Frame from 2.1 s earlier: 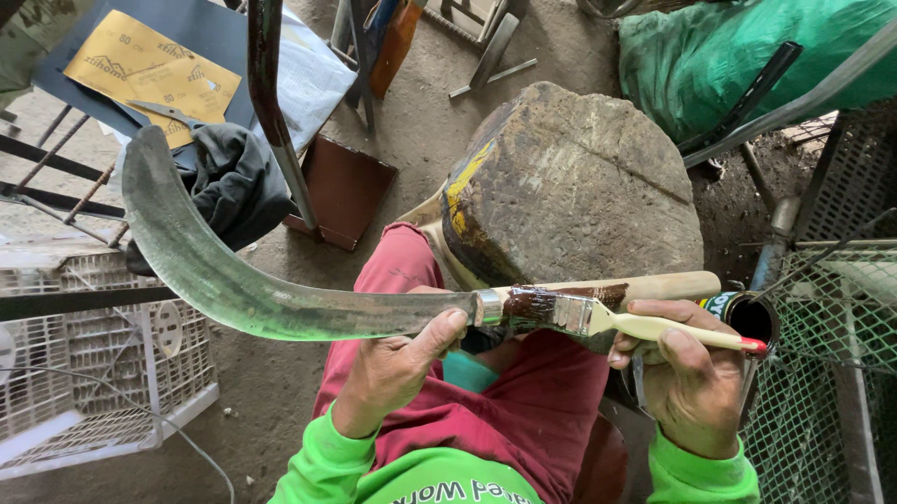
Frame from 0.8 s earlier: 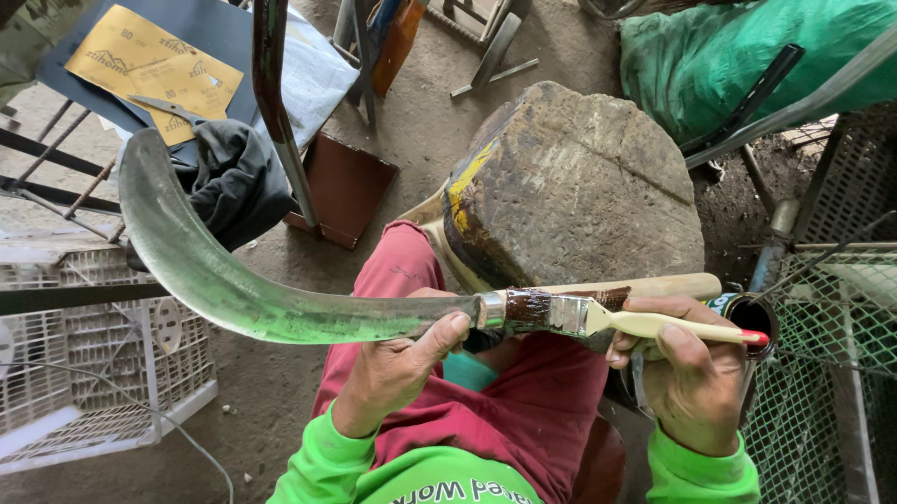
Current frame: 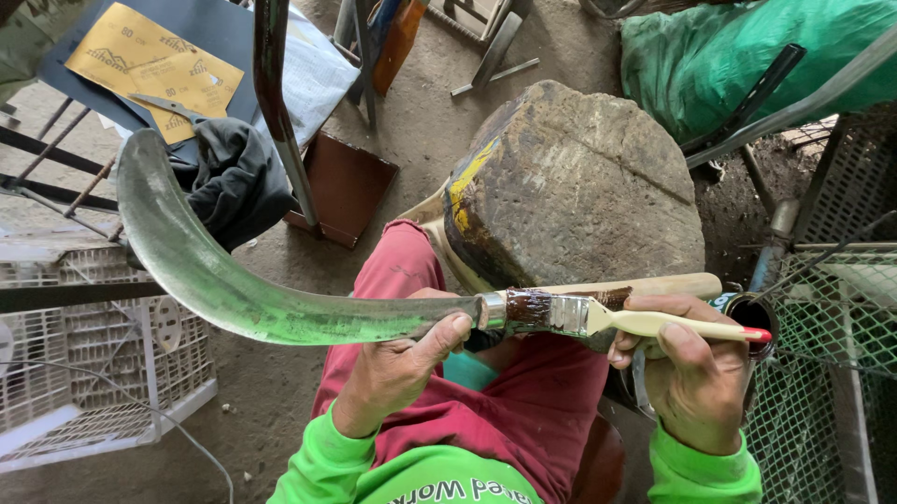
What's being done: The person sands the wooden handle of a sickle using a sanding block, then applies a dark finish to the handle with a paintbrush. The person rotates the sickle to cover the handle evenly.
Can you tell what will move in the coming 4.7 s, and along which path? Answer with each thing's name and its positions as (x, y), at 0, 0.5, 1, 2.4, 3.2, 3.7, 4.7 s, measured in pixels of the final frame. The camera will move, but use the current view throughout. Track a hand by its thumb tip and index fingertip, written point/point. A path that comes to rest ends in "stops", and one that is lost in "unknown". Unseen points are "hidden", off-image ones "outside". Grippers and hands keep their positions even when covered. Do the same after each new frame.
curved sickle with wooden handle: (385, 318) (385, 318) (388, 317) (393, 313) (389, 298) stops
cream paintbrush with red tip: (631, 322) (631, 324) (660, 332) (720, 368) (660, 333) (625, 333) (611, 331)
left hand: (462, 323)/(468, 312) (461, 324)/(467, 313) (462, 322)/(468, 314) (437, 308)/(461, 318) (411, 289)/(447, 302) (413, 291)/(448, 306) (415, 296)/(448, 315)
right hand: (676, 330)/(641, 311) (675, 333)/(640, 314) (693, 340)/(662, 322) (761, 389)/(731, 368) (701, 345)/(673, 323) (662, 352)/(638, 322) (647, 347)/(623, 316)

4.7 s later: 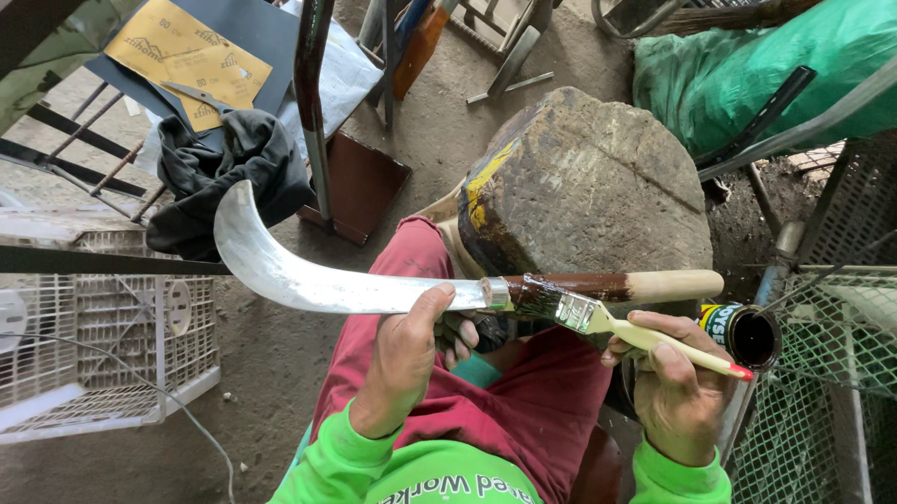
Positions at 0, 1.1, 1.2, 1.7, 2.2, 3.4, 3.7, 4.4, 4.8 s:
cream paintbrush with red tip: (628, 330) (627, 328) (627, 328) (626, 327) (694, 344) (625, 332) (624, 332) (620, 331) (638, 336)
right hand: (663, 347)/(639, 317) (661, 342)/(635, 317) (661, 342)/(635, 315) (660, 343)/(636, 314) (729, 362)/(702, 339) (659, 348)/(634, 316) (657, 347)/(632, 318) (654, 346)/(629, 317) (671, 351)/(645, 326)

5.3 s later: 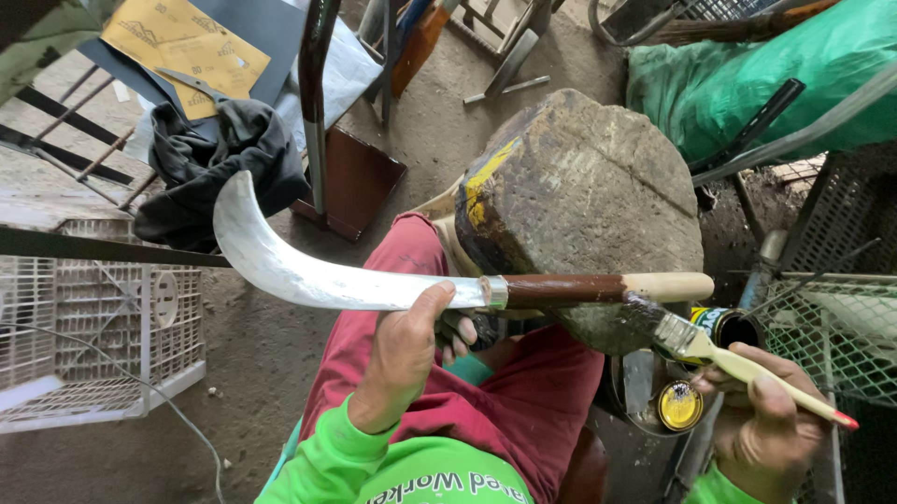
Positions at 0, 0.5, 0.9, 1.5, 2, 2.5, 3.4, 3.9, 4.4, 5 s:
cream paintbrush with red tip: (729, 361) (643, 330) (626, 326) (616, 328) (616, 328) (616, 327) (670, 336) (644, 341) (673, 347) (619, 344)
right hand: (761, 379)/(737, 360) (683, 345)/(655, 323) (663, 340)/(637, 318) (652, 343)/(628, 315) (651, 342)/(627, 313) (651, 341)/(627, 311) (706, 350)/(685, 330) (690, 355)/(657, 334) (707, 362)/(686, 340) (658, 363)/(633, 332)

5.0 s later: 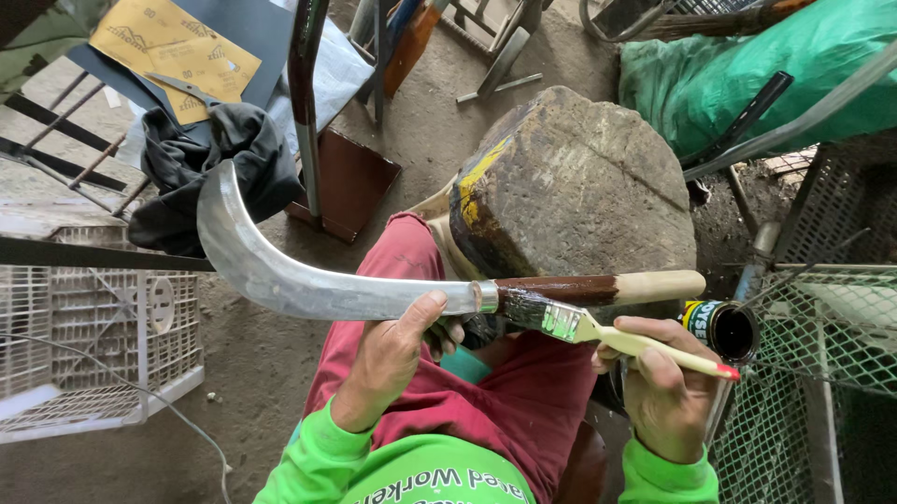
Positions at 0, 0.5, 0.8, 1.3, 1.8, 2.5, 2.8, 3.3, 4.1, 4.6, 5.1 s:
curved sickle with wooden handle: (397, 298) (394, 303) (393, 305) (398, 308) (419, 311) (422, 305) (428, 308) (419, 301) (423, 312) (421, 313) (431, 317)
cream paintbrush with red tip: (614, 339) (625, 350) (659, 347) (688, 349) (728, 419) (703, 406) (715, 406) (679, 381) (664, 354) stops
left hand: (435, 293)/(460, 312) (439, 299)/(464, 315) (440, 303)/(465, 319) (451, 307)/(475, 320) (476, 336)/(492, 316) (495, 322)/(491, 296) (481, 323)/(491, 297) (474, 320)/(478, 298) (470, 331)/(476, 309) stops
right hand: (653, 357)/(628, 327) (664, 371)/(638, 347) (698, 361)/(670, 334) (737, 371)/(702, 346) (778, 453)/(741, 418) (755, 438)/(717, 400) (772, 440)/(729, 399) (722, 399)/(688, 368) (701, 368)/(670, 338) stops

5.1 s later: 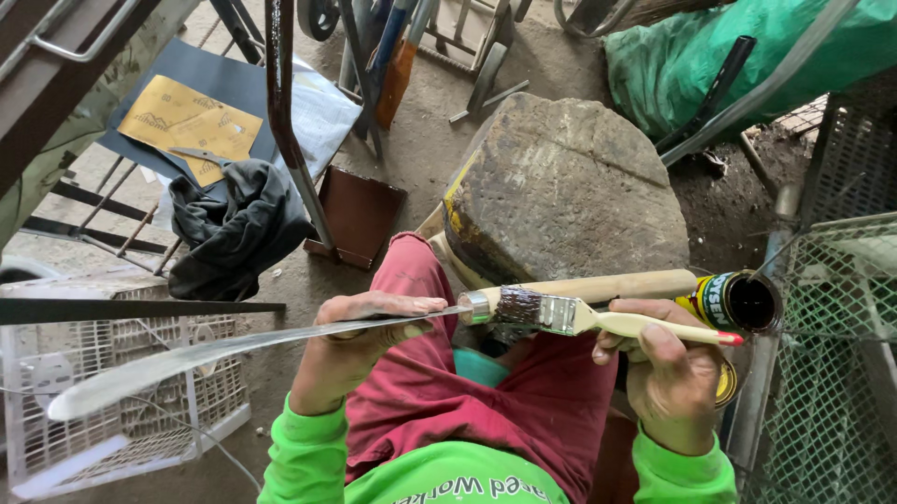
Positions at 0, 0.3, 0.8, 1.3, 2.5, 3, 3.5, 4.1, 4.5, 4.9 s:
cream paintbrush with red tip: (615, 323) (611, 320) (609, 319) (608, 320) (739, 387) (650, 332) (613, 320) (600, 318) stops
right hand: (652, 327)/(622, 307) (648, 329)/(616, 306) (646, 327)/(616, 304) (644, 326)/(613, 306) (819, 403)/(751, 387) (695, 324)/(659, 324) (658, 317)/(623, 306) (637, 313)/(609, 303) (633, 313)/(606, 302) (632, 306)/(602, 300)

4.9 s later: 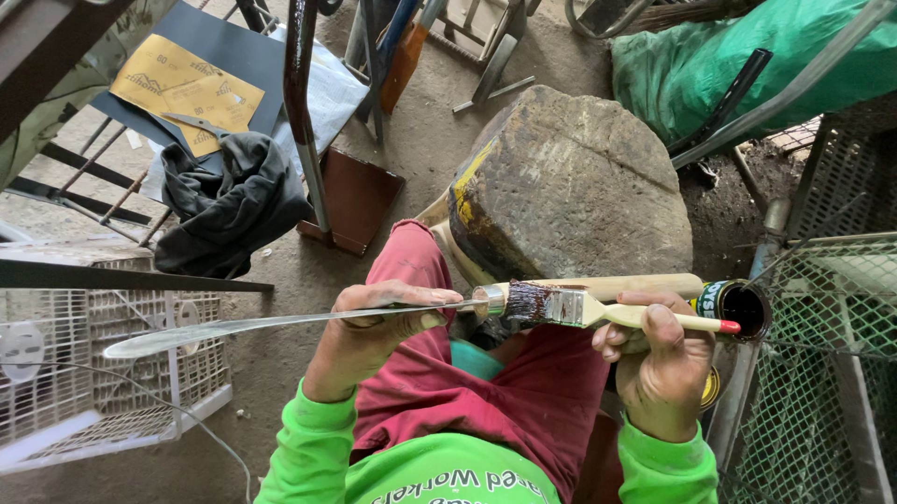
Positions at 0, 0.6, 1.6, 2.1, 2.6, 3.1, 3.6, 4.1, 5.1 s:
curved sickle with wooden handle: (391, 309) (390, 312) (389, 313) (389, 313) (390, 313) (389, 311) (388, 310) (389, 311) (381, 294)
cream paintbrush with red tip: (621, 315) (620, 311) (619, 309) (623, 313) (622, 313) (620, 316) (619, 315) (689, 323) (675, 339)
left hand: (436, 321)/(445, 303) (437, 324)/(445, 306) (436, 324)/(444, 307) (435, 325)/(444, 306) (437, 324)/(446, 305) (436, 324)/(445, 305) (436, 322)/(445, 304) (433, 324)/(443, 306) (425, 308)/(429, 289)
right hand: (661, 310)/(629, 302) (660, 306)/(630, 299) (659, 303)/(628, 296) (660, 306)/(631, 299) (660, 306)/(630, 299) (659, 311)/(628, 301) (655, 314)/(628, 304) (723, 320)/(698, 315) (717, 349)/(688, 334)

